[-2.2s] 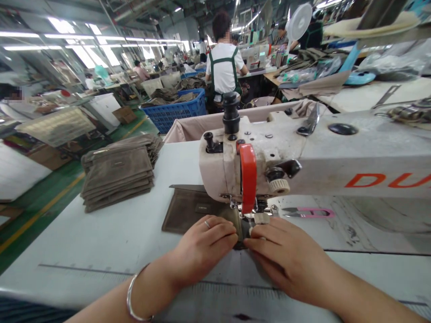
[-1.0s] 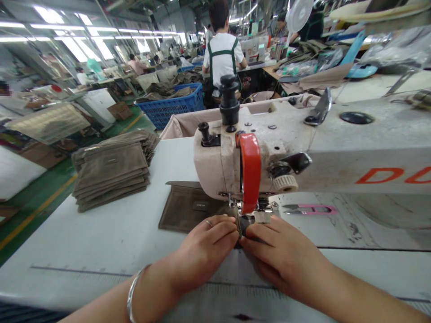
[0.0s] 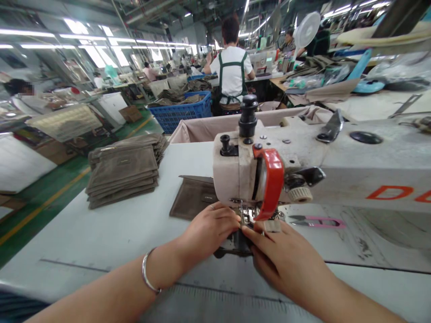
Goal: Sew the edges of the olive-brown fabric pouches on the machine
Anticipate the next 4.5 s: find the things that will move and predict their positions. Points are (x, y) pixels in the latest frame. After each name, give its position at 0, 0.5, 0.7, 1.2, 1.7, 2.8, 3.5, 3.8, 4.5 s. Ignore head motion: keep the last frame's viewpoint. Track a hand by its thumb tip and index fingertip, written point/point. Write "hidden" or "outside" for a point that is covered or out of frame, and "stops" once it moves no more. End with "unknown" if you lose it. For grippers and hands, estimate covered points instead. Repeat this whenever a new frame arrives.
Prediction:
olive-brown fabric pouch: (201, 197) (201, 189) (201, 189) (218, 286) (219, 282) (218, 259) (219, 260) (219, 251) (219, 251)
left hand: (240, 227)/(243, 228) (236, 211)/(239, 212) (235, 209)/(239, 210) (241, 242)/(245, 229) (232, 238)/(247, 230) (206, 232)/(215, 228) (188, 291)/(209, 253) (220, 306)/(246, 292) (229, 315)/(250, 309)
right hand: (258, 248)/(243, 232) (255, 242)/(243, 222) (254, 243)/(243, 223) (257, 246)/(245, 236) (257, 246)/(243, 235) (253, 239)/(249, 242) (245, 302)/(237, 275) outside/(261, 315) outside

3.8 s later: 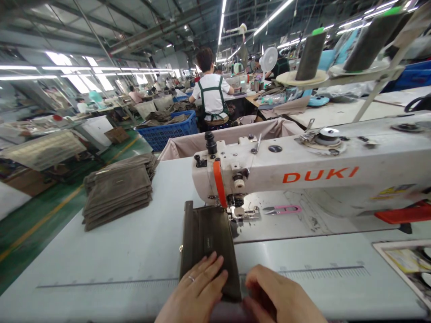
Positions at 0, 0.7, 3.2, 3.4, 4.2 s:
olive-brown fabric pouch: (209, 247) (209, 246) (209, 234) (208, 231) (209, 237)
left hand: (213, 291)/(232, 274) (220, 294)/(236, 287) (215, 268)/(232, 243) (216, 268)/(233, 243) (230, 280)/(238, 283)
right hand: (256, 302)/(246, 291) (244, 296)/(240, 302) unknown

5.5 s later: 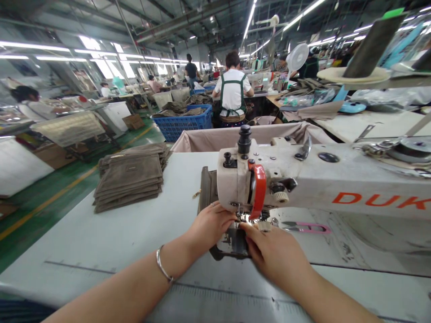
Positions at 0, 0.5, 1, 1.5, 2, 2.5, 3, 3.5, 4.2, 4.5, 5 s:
olive-brown fabric pouch: (210, 191) (208, 191) (204, 235) (202, 243) (201, 222) (205, 199) (202, 211) (204, 213) (203, 215) (201, 213) (203, 205)
left hand: (235, 220)/(238, 220) (233, 216)/(238, 217) (237, 277)/(235, 253) (235, 286)/(247, 264) (234, 255)/(244, 238) (225, 234)/(235, 225) (231, 237)/(236, 232) (234, 241)/(242, 237) (235, 240)/(242, 238) (237, 237)/(242, 236) (237, 223)/(242, 224)
right hand: (252, 238)/(242, 226) (252, 239)/(244, 232) (255, 251)/(241, 244) (256, 257)/(242, 251) (255, 249)/(240, 236) (260, 233)/(256, 233) (253, 240)/(252, 241) (251, 243)/(251, 248) (255, 243)/(249, 242) (249, 242)/(241, 239) (251, 232)/(241, 226)

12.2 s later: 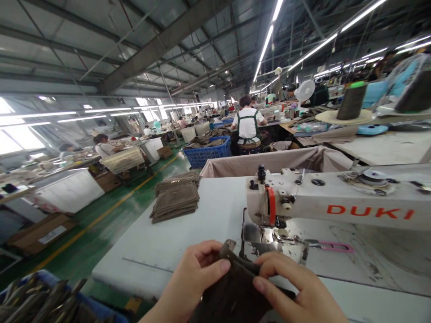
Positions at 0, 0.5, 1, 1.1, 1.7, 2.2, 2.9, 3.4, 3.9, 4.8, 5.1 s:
olive-brown fabric pouch: (232, 289) (253, 302) (214, 302) (221, 290) (230, 244) (232, 243) (233, 245) (235, 242) (238, 242) (234, 237) (235, 229)
metal swing-away edge guide: (304, 252) (304, 252) (304, 252) (304, 252) (304, 252) (304, 252) (304, 252) (287, 244) (284, 243) (284, 234) (284, 234)
left hand: (234, 266)/(234, 258) (238, 271)/(237, 273) (239, 268)/(235, 272) (240, 251)/(239, 253) (259, 242)/(264, 239) (260, 242)/(267, 239) (261, 243)/(268, 240) (265, 276)/(270, 261) (263, 260)/(270, 257) (265, 261)/(273, 254) (265, 260)/(271, 253)

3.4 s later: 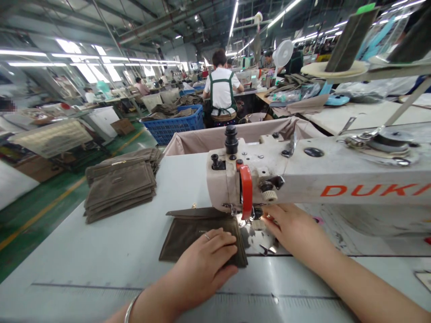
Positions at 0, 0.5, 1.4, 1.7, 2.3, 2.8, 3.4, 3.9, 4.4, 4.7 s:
olive-brown fabric pouch: (201, 235) (204, 235) (199, 229) (201, 218) (202, 218) (201, 218) (199, 203) (199, 198) (217, 283) (215, 289)
left hand: (235, 268)/(242, 249) (233, 251)/(241, 245) (236, 249)/(245, 238) (236, 249)/(242, 239) (236, 251)/(241, 249) (235, 249)/(243, 248) (235, 229)/(238, 229) (231, 216)/(234, 215) (229, 231)/(239, 229) (228, 242)/(240, 231)
right hand: (272, 222)/(266, 223) (261, 231)/(260, 229) (246, 268)/(241, 270) (245, 265)/(238, 260) (250, 265)/(242, 262) (254, 261)/(240, 258) (249, 246)/(238, 231) (249, 244)/(238, 227) (251, 249)/(237, 238) (250, 253)/(239, 246)

